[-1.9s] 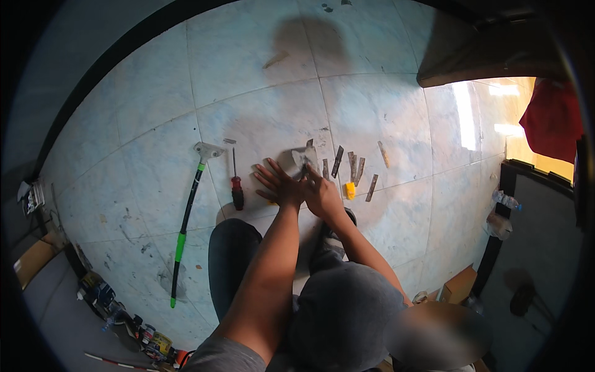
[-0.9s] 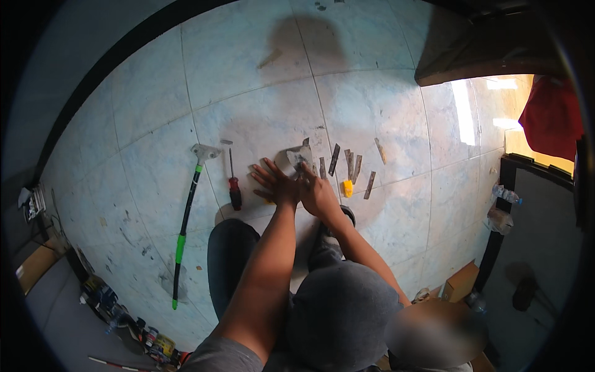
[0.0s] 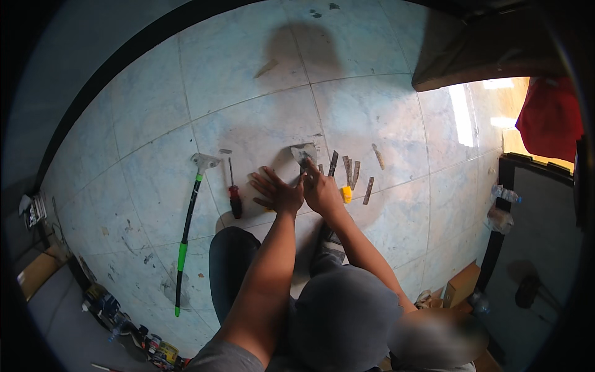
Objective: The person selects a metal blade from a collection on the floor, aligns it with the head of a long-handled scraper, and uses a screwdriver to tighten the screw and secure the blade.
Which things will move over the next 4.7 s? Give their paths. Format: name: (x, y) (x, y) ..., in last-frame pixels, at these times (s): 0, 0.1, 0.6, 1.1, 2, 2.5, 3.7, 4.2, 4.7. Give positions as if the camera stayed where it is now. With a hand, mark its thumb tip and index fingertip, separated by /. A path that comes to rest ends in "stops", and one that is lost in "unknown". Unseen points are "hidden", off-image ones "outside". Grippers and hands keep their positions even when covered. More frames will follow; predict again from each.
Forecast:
wide metal putty knife: (306, 159) (305, 171) (308, 167) (348, 168) (336, 183) (336, 181) (305, 158) (296, 155) (293, 148)
narrow dark metal blade: hidden (305, 152) (303, 149) (288, 158) (297, 170) (298, 168) (287, 142) (285, 137) (283, 133)
left hand: (305, 178)/(262, 168) (304, 181)/(263, 170) (304, 174)/(261, 169) (302, 175)/(263, 162) (302, 187)/(284, 164) (305, 180)/(266, 153) (299, 157)/(247, 142) unknown
right hand: (305, 182)/(309, 165) (304, 184)/(309, 166) (308, 186)/(311, 170) (346, 188)/(354, 168) (332, 207)/(342, 183) (335, 205)/(340, 182) (314, 175)/(305, 158) (305, 173)/(297, 158) (304, 165)/(293, 151)

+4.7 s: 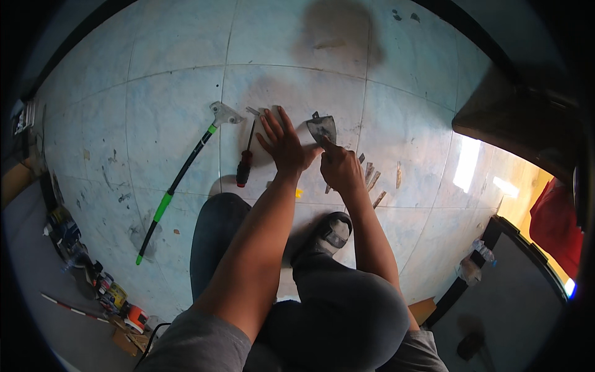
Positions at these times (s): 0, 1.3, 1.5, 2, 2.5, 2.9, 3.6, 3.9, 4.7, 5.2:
wide metal putty knife: (324, 136) (332, 154) (325, 146) (324, 145) (325, 140) (329, 147) (328, 142) (327, 140) (333, 155) (328, 147)
narrow dark metal blade: (316, 115) (322, 127) (318, 123) (319, 121) (318, 119) (321, 124) stops
right hand: (329, 157)/(322, 139) (335, 172)/(330, 155) (331, 168)/(324, 151) (328, 166)/(322, 151) (329, 161)/(324, 144) (330, 161)/(324, 145) (330, 154)/(325, 138) (326, 155)/(324, 139) (337, 173)/(335, 157) (333, 167)/(328, 150)

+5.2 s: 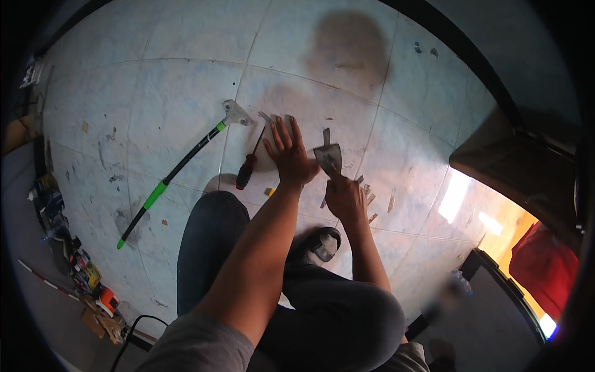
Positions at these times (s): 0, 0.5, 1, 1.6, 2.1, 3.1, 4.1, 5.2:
wide metal putty knife: (330, 164) (330, 160) (333, 161) (373, 139) (372, 210) (346, 189) (326, 152) (336, 174)
narrow dark metal blade: (326, 140) (326, 137) (329, 137) (325, 145) (323, 146) (313, 143) hidden (320, 148)
right hand: (332, 183)/(329, 166) (331, 179)/(328, 163) (332, 177)/(331, 160) (366, 157)/(378, 142) (364, 225)/(379, 215) (334, 213)/(353, 191) (322, 173)/(328, 156) (333, 196)/(338, 179)

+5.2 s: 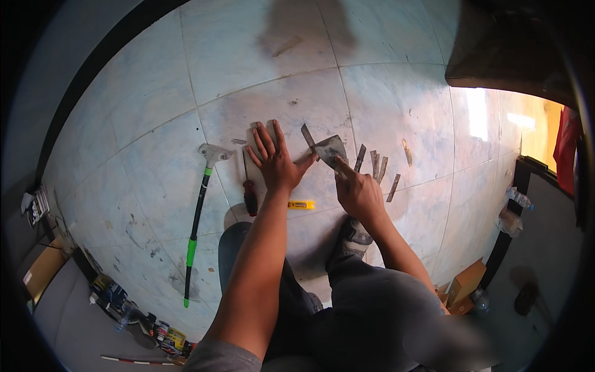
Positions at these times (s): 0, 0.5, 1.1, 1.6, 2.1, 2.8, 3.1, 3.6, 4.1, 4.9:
wide metal putty knife: (335, 157) (325, 141) (334, 160) (337, 163) (328, 162) (322, 157) (322, 153) (314, 143) (382, 113) (391, 110)
narrow dark metal blade: (309, 139) (308, 139) (307, 139) (309, 140) (308, 136) (306, 134) (306, 132) (302, 128) (311, 143) (302, 145)
right hand: (341, 180)/(340, 160) (333, 165)/(332, 145) (340, 181)/(339, 159) (345, 185)/(343, 167) (332, 184)/(330, 165) (328, 176)/(323, 157) (325, 173)/(323, 155) (320, 164)/(316, 145) (378, 137)/(393, 111) (317, 161)/(319, 153)

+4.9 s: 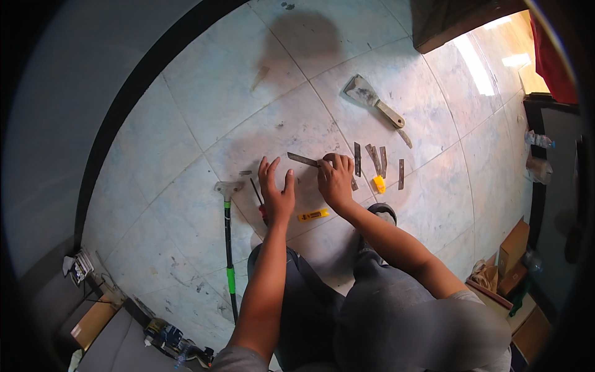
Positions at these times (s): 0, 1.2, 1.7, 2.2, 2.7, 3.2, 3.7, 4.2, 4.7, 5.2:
wide metal putty knife: (373, 100) (375, 101) (358, 128) (324, 167) (319, 169) (317, 162) (317, 162) (314, 156) (327, 158) (328, 168)
narrow dark metal blade: (303, 160) (305, 160) (300, 159) (303, 151) (304, 145) (305, 140) (305, 141) (303, 138) (304, 151) (306, 150)
left hand: (292, 173)/(279, 159) (302, 172)/(297, 162) (308, 169)/(268, 153) (316, 168)/(271, 152) unknown
right hand: (321, 170)/(321, 163) (387, 121)/(400, 101) (366, 154)/(372, 136) (336, 198)/(329, 170) (321, 194)/(322, 173) (320, 187)/(320, 167) (319, 186)/(317, 167) (318, 178)/(313, 158) (337, 182)/(334, 157) (338, 192)/(327, 167)

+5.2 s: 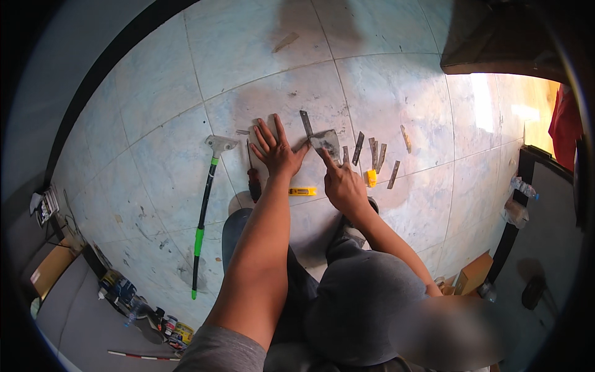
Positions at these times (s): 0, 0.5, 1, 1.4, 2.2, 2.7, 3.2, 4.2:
wide metal putty knife: (326, 149) (325, 148) (313, 145) (309, 141) (310, 139) (311, 117) (311, 147) (300, 143)
right hand: (330, 174)/(326, 147) (328, 171)/(323, 150) (314, 167)/(311, 146) (307, 160)/(307, 139) (306, 156)/(305, 134) (309, 137)/(309, 116) (310, 169)/(312, 146) (302, 163)/(302, 143)

